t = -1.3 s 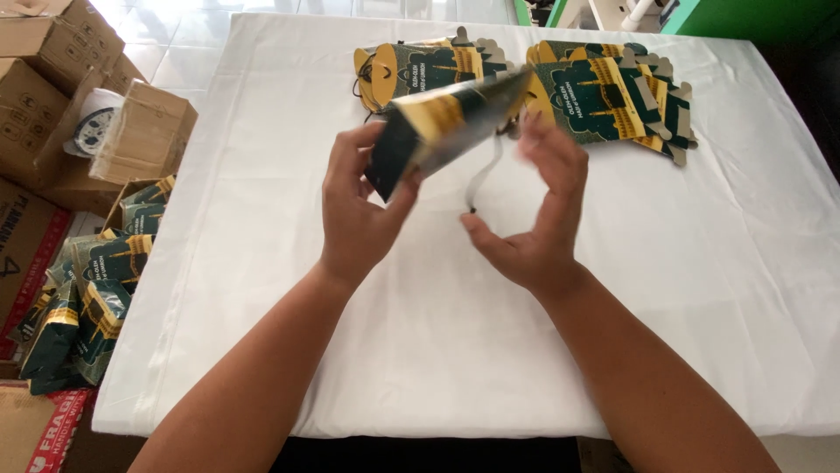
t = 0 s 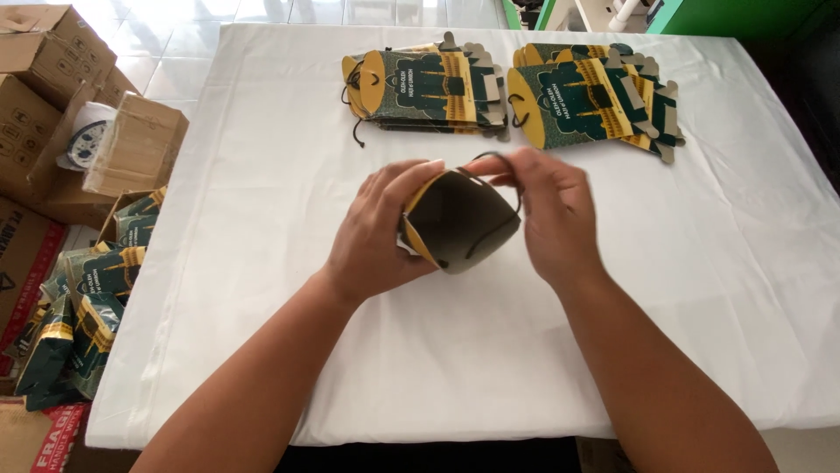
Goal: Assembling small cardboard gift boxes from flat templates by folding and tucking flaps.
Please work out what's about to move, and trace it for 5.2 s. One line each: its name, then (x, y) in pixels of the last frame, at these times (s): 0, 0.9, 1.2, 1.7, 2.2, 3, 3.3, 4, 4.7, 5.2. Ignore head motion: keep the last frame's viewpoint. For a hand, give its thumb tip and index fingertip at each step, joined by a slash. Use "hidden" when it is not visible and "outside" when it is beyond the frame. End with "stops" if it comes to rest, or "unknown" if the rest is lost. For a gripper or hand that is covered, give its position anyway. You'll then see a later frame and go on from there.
green and yellow cardboard gift box: (457, 219) (421, 181) (426, 184) (427, 193) (435, 191) (433, 194) (433, 196) (434, 194) (438, 196) (447, 186)
left hand: (459, 254)/(434, 159) (451, 223)/(390, 128) (433, 207)/(397, 145) (410, 190)/(407, 163) (410, 187)/(400, 169) (398, 187)/(375, 110) (396, 184)/(375, 113) (407, 172)/(409, 174) (415, 212)/(423, 154) (417, 237)/(366, 148)
right hand: (545, 151)/(478, 167) (461, 203)/(461, 175) (470, 189)/(471, 145) (470, 195)/(471, 152) (477, 181)/(471, 166) (472, 194)/(501, 118) (467, 192)/(476, 172) (463, 182)/(494, 163) (468, 194)/(449, 158) (466, 205)/(510, 148)

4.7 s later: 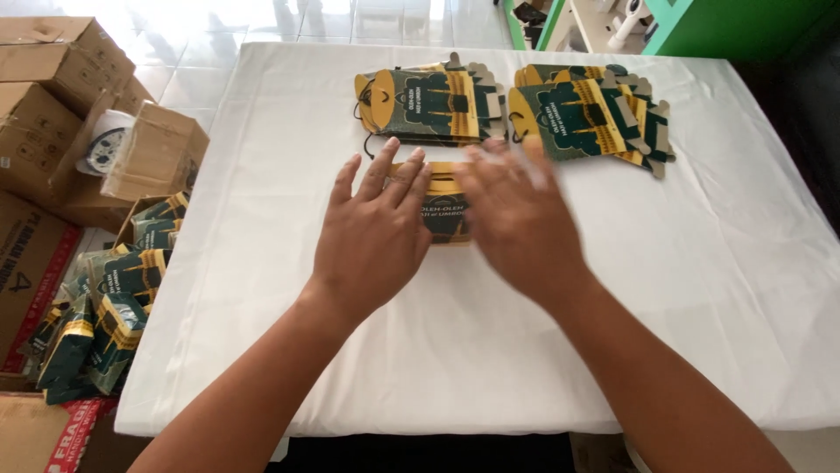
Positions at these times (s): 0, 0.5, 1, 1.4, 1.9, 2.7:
green and yellow cardboard gift box: (444, 204) (452, 195) (378, 151) outside (22, 237) (122, 246)
left hand: (422, 218)/(430, 166) (423, 242)/(379, 160) (359, 214)/(348, 188) outside (81, 214)/(61, 203) (419, 209)/(413, 175)
right hand: (471, 202)/(454, 169) (469, 212)/(509, 161) (468, 236)/(475, 175) (461, 258)/(455, 194) (468, 255)/(463, 213) (478, 212)/(496, 216)

